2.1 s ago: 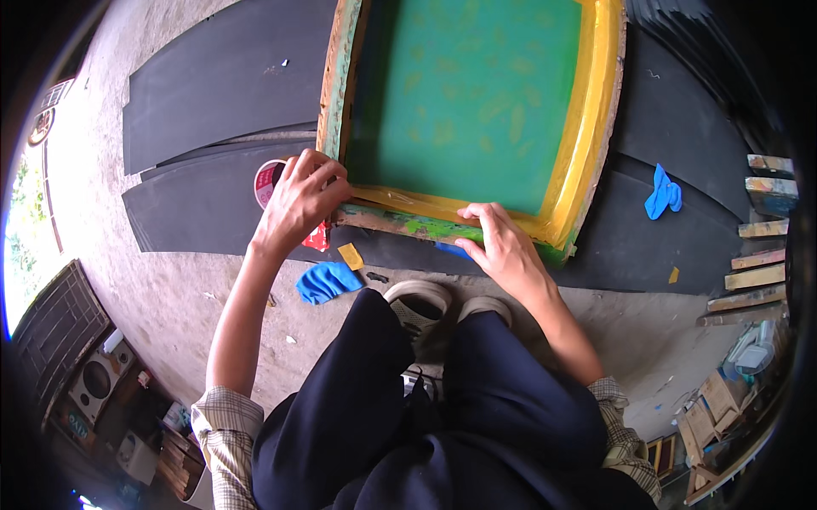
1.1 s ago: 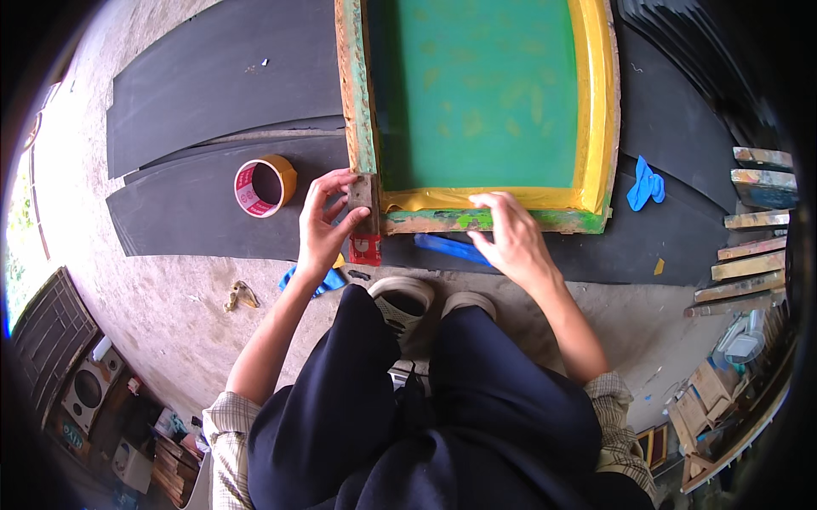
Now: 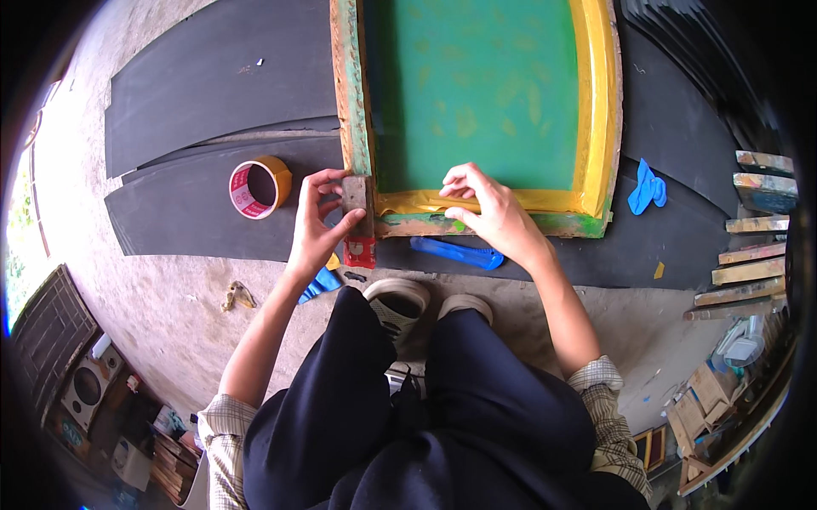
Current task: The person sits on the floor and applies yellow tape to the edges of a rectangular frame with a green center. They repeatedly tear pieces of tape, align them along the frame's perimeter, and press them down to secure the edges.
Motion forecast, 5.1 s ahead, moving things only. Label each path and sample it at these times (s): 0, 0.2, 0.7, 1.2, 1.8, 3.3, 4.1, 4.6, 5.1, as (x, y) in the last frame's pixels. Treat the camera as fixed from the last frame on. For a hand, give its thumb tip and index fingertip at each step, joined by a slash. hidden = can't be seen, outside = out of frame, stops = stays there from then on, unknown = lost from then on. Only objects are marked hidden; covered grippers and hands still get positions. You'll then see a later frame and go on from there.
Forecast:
wooden screen frame with green mesh: (479, 89) (475, 87) (482, 83) (482, 83) (482, 83) (501, 78) (489, 75) (491, 73) (494, 61)
strip of yellow tape: (462, 201) (464, 201) (460, 202) (456, 195) (448, 187) (481, 179) (480, 154) (474, 170) (505, 183)
left hand: (363, 215)/(338, 175) (362, 215)/(340, 173) (385, 217)/(384, 197) (375, 185)/(372, 180) (355, 151)/(345, 153) (395, 129)/(393, 125) (361, 132)/(361, 127) (343, 170)/(343, 161) (507, 192)/(518, 173)
right hand: (449, 210)/(455, 185) (450, 205)/(457, 183) (449, 200)/(455, 185) (455, 187)/(466, 174) (426, 203)/(444, 168) (520, 202)/(537, 189) (569, 198)/(579, 188) (585, 187)/(608, 176) (590, 204)/(606, 195)

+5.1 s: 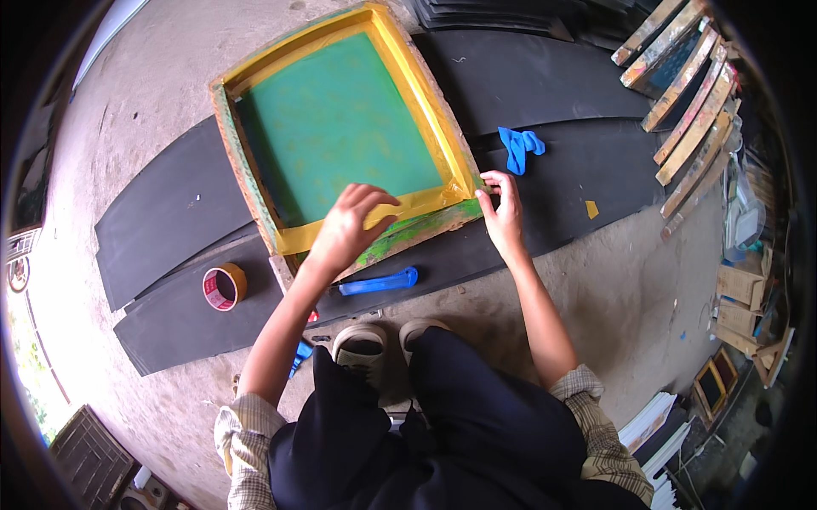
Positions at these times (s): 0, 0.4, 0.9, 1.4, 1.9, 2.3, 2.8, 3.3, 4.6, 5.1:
strip of yellow tape: (386, 214) (369, 223) (368, 223) (359, 226) (369, 225) (367, 227) (362, 226) (385, 259) (460, 263) (455, 259)
left hand: (389, 220)/(389, 201) (453, 228)/(452, 198) (451, 223)/(451, 194) (425, 214)/(425, 193) (443, 198)/(438, 192) (447, 205)/(442, 199) (434, 215)/(427, 209) (434, 231)/(422, 223) (430, 190)/(450, 176) (435, 215)/(455, 197)
right hand: (481, 193)/(487, 177) (484, 202)/(490, 186) (488, 196)/(497, 181) (486, 205)/(492, 187) (466, 190)/(478, 166) (461, 182)/(472, 155) (461, 181)/(472, 153) (456, 229)/(451, 182) (532, 239)/(536, 238) unknown

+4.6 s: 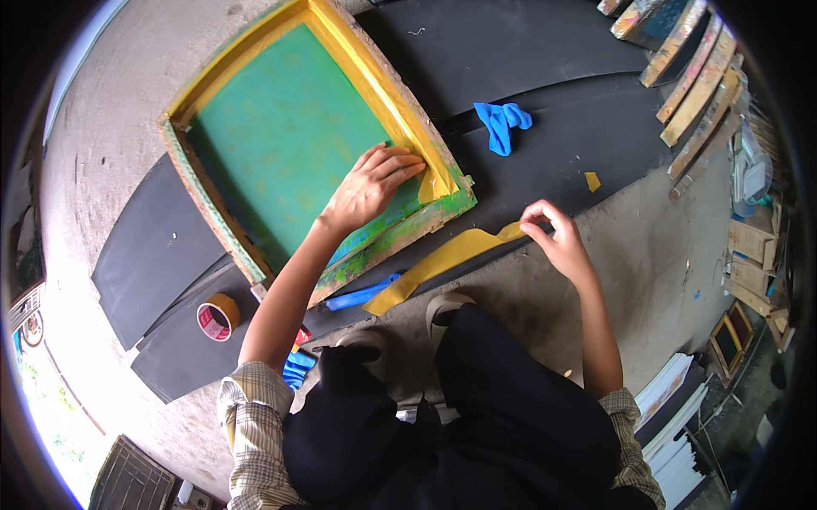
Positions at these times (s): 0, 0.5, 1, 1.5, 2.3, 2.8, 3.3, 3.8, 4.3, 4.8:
strip of yellow tape: (444, 259) (438, 255) (431, 251) (434, 253) (427, 253) (429, 252) (429, 268) (429, 289) (488, 258) (360, 213)
left hand: (400, 182)/(420, 164) (410, 209)/(430, 186) (419, 209)/(436, 189) (438, 236)/(437, 179) (408, 194)/(426, 172) (408, 210)/(439, 192) (426, 230)/(445, 187) (454, 247)/(461, 209) (390, 280)/(395, 263) (260, 267)/(258, 265)

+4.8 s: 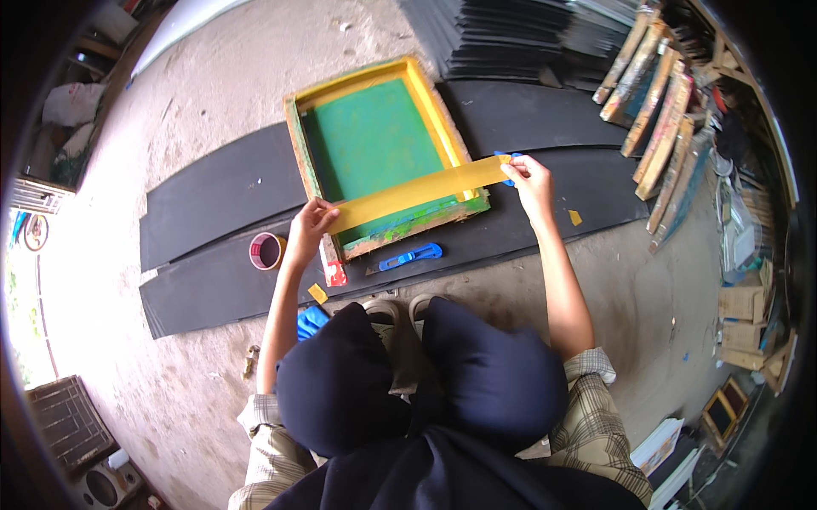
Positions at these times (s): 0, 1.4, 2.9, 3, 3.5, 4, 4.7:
strip of yellow tape: (419, 191) (401, 225) (403, 228) (404, 228) (403, 227) (404, 228) (411, 226)
left hand: (337, 211)/(333, 213) (331, 242)/(325, 241) (341, 248)/(335, 243) (342, 248)/(336, 243) (341, 249)/(335, 244) (340, 249)/(334, 243) (356, 244)/(377, 223)
right hand: (502, 166)/(508, 162) (475, 200)/(479, 195) (471, 201)/(472, 199) (471, 201)/(472, 199) (469, 200)/(471, 199) (472, 200)/(473, 198) (474, 190)/(479, 173)

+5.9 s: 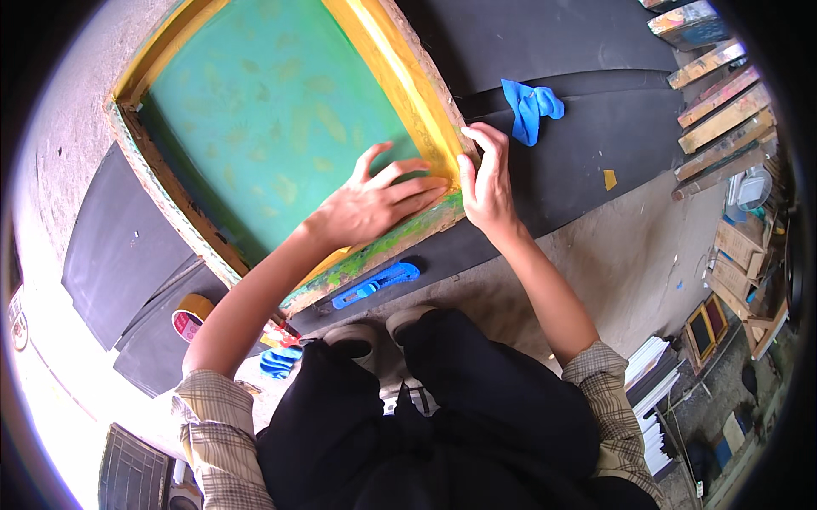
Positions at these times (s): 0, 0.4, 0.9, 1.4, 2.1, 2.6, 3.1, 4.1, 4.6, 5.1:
wooden screen frame with green mesh: (287, 121) (282, 120) (279, 112) (275, 114) (278, 110) (273, 130) (274, 129) (290, 125) (298, 122) (300, 121)
strip of yellow tape: (351, 250) (352, 245) (348, 242) (366, 231) (353, 244) (355, 238) (362, 222) (353, 228) (351, 218) (341, 232)
left hand: (409, 215)/(442, 192) (412, 212)/(443, 180) (401, 220)/(433, 196) (410, 218)/(441, 172) (395, 214)/(435, 194) (399, 214)/(440, 190) (355, 231)/(393, 219) (251, 283)/(212, 268) (248, 257)/(207, 240) (238, 260)/(205, 241)
right hand: (461, 156)/(469, 128) (454, 159)/(463, 130) (455, 157)/(464, 129) (461, 154)/(468, 128) (463, 154)/(470, 129) (466, 151)/(472, 126) (461, 151)/(469, 127) (406, 194)/(386, 153) (396, 199)/(375, 156) (299, 245)/(267, 207)

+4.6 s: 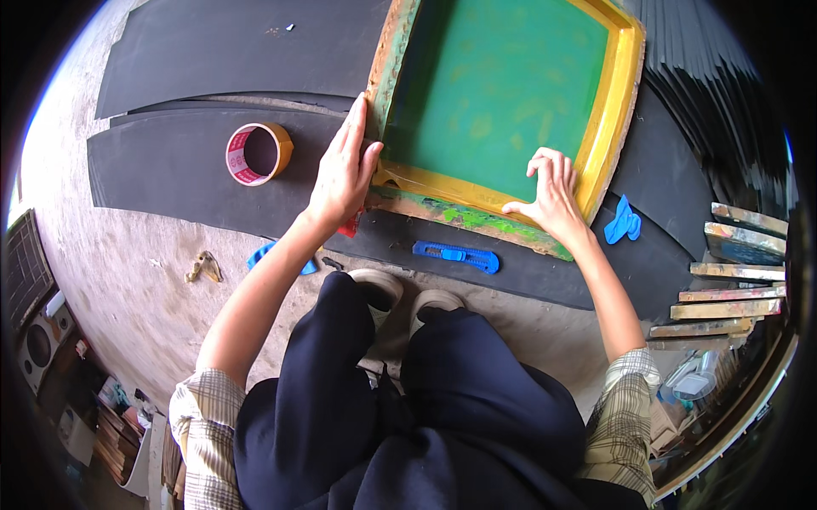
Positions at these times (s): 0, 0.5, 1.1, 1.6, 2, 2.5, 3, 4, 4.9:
strip of yellow tape: (466, 194) (465, 198) (458, 194) (460, 192) (457, 193) (479, 198) (477, 197) (470, 198) (484, 204)
left hand: (378, 147)/(361, 99) (373, 141)/(360, 98) (372, 142)/(361, 101) (371, 141)/(361, 99) (362, 138)/(359, 103) stops
right hand: (508, 208)/(531, 171) (412, 177)/(431, 128) (409, 173)/(434, 126) (474, 193)/(507, 150) (429, 181)/(459, 130) (387, 156)/(401, 104) (440, 198)/(432, 174) (388, 198)/(386, 177) (417, 193)/(419, 181)

